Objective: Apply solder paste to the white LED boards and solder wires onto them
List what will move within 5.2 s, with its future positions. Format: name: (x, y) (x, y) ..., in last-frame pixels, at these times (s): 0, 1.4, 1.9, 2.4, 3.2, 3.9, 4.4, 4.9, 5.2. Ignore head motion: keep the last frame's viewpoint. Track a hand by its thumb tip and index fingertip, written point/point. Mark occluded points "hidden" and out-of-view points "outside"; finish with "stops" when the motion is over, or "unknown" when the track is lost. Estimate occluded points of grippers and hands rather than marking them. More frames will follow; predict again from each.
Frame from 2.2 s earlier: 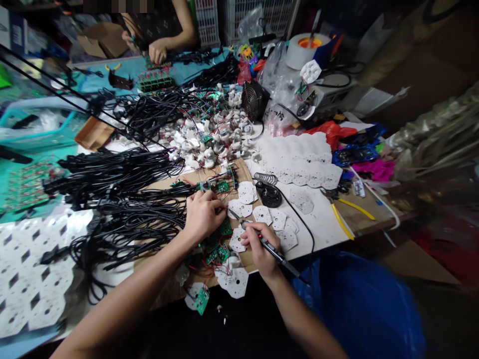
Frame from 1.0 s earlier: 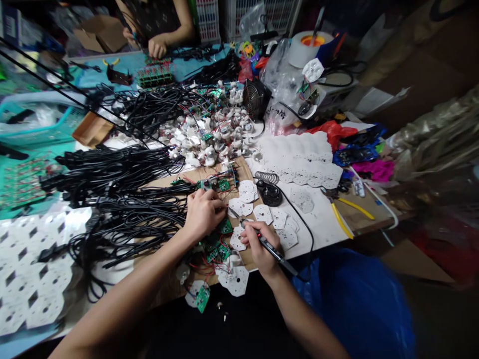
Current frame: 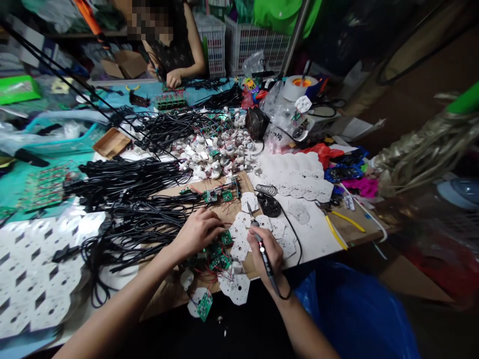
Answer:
soldering iron: (264, 256) (248, 252) (251, 252) (255, 254) (256, 251) (258, 254) (258, 255) (261, 256) (262, 258)
left hand: (224, 228)/(224, 227) (194, 206)/(197, 208) (192, 195)/(187, 198) (195, 196)/(197, 198) (201, 203)/(204, 197) (203, 207)/(206, 194) (204, 203)/(201, 202) (192, 196)/(192, 197) (202, 203)/(203, 204)
right hand: (251, 236)/(250, 227) (240, 240)/(237, 227) (242, 240)/(239, 228) (246, 241)/(243, 229) (247, 239)/(244, 229) (247, 241)/(244, 231) (248, 241)/(245, 230) (251, 242)/(248, 231) (252, 244)/(249, 234)

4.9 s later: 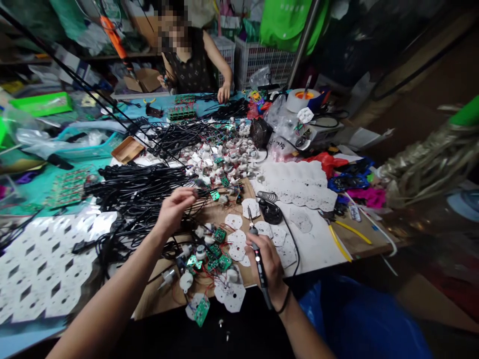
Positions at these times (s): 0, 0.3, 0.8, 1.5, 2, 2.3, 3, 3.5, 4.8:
soldering iron: (259, 260) (260, 263) (265, 266) (265, 263) (270, 266) (273, 271) (304, 267) (302, 257) (269, 263)
green circuit board with black cable: (215, 195) (221, 191) (216, 197) (216, 198) (214, 196) (221, 214) (233, 202) (220, 215) (219, 234)
left hand: (196, 199)/(196, 200) (205, 206)/(206, 207) (210, 209)/(212, 212) (199, 182)/(194, 173) (219, 202)/(211, 193) (232, 226)/(230, 211) (241, 202)/(239, 196) (234, 213)/(226, 214) (227, 225)/(226, 227)
right hand: (250, 246)/(247, 235) (251, 249)/(248, 238) (256, 252)/(252, 242) (256, 250)/(253, 240) (260, 253)/(257, 243) (263, 258)/(260, 248) (290, 248)/(288, 240) (290, 237)/(287, 229) (256, 247)/(254, 238)

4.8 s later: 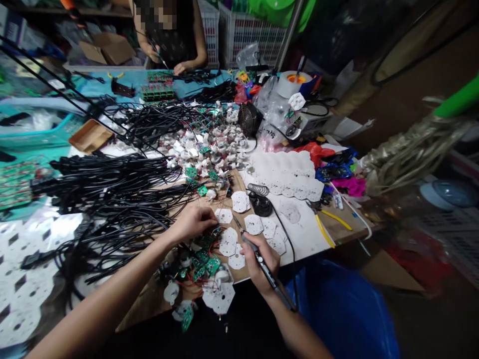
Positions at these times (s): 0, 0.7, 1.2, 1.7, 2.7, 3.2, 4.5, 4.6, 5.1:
soldering iron: (260, 260) (259, 252) (253, 246) (252, 245) (267, 251) (254, 248) (256, 249) (255, 249) (251, 246)
right hand: (247, 245)/(245, 235) (245, 239)/(243, 228) (239, 235)/(237, 227) (239, 233)/(236, 226) (255, 240)/(252, 231) (240, 237)/(237, 230) (242, 235)/(238, 229) (241, 236)/(237, 230) (237, 236)/(234, 229)

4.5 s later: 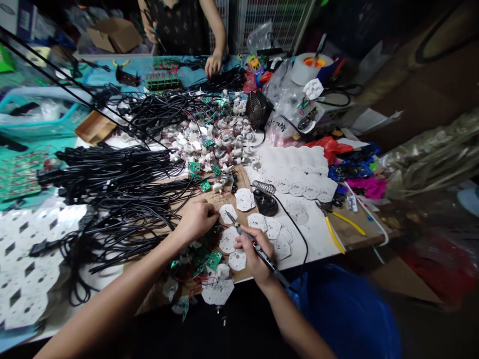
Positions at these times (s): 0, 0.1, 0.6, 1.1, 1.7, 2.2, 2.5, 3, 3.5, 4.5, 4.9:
left hand: (214, 214)/(214, 218) (214, 214)/(214, 217) (216, 215)/(214, 218) (214, 215)/(214, 218) (217, 211)/(218, 214) (217, 213)/(217, 215) (216, 213)/(216, 215) (216, 213)/(216, 215) (219, 209)/(220, 211) (166, 154)/(168, 158) (196, 189)/(196, 182)

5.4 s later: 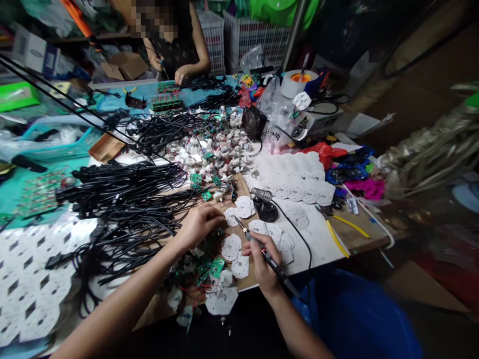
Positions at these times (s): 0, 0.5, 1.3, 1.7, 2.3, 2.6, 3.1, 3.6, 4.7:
soldering iron: (265, 253) (261, 253) (260, 253) (261, 252) (261, 252) (260, 251) (265, 252) (262, 253) (300, 260)
white octagonal LED board: (232, 216) (233, 215) (234, 214) (234, 214) (234, 214) (234, 214) (234, 214) (234, 214) (234, 243)
left hand: (223, 217)/(223, 219) (222, 216)/(223, 221) (224, 218)/(224, 220) (224, 219)/(225, 222) (224, 221)/(225, 223) (224, 221)/(225, 223) (224, 221)/(225, 222) (226, 220)/(226, 222) (225, 234)/(227, 235)
right hand: (254, 241)/(251, 233) (248, 240)/(245, 233) (246, 240)/(244, 233) (248, 239)/(245, 233) (246, 239)/(244, 233) (246, 239)/(243, 234) (251, 238)/(247, 233) (248, 239)/(244, 234) (283, 239)/(279, 232)

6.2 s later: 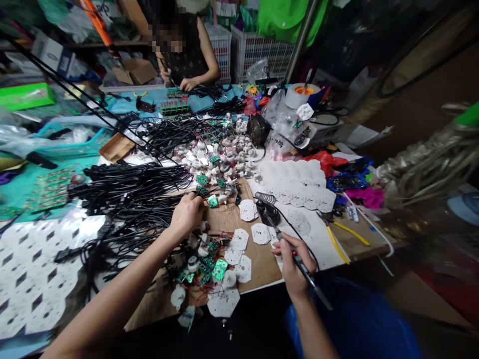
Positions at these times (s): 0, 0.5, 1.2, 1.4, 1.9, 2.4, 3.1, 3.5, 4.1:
green circuit board with black cable: (213, 200) (214, 210) (200, 203) (198, 198) (205, 187) (216, 208) (217, 207) (220, 211) (224, 219)
left hand: (204, 207)/(203, 208) (204, 211)/(206, 209) (204, 212)/(202, 203) (195, 194)/(190, 191) (201, 197)/(198, 200) (217, 218)/(210, 223) (216, 217)/(217, 219) (225, 209)/(224, 200) (238, 209)/(238, 206)

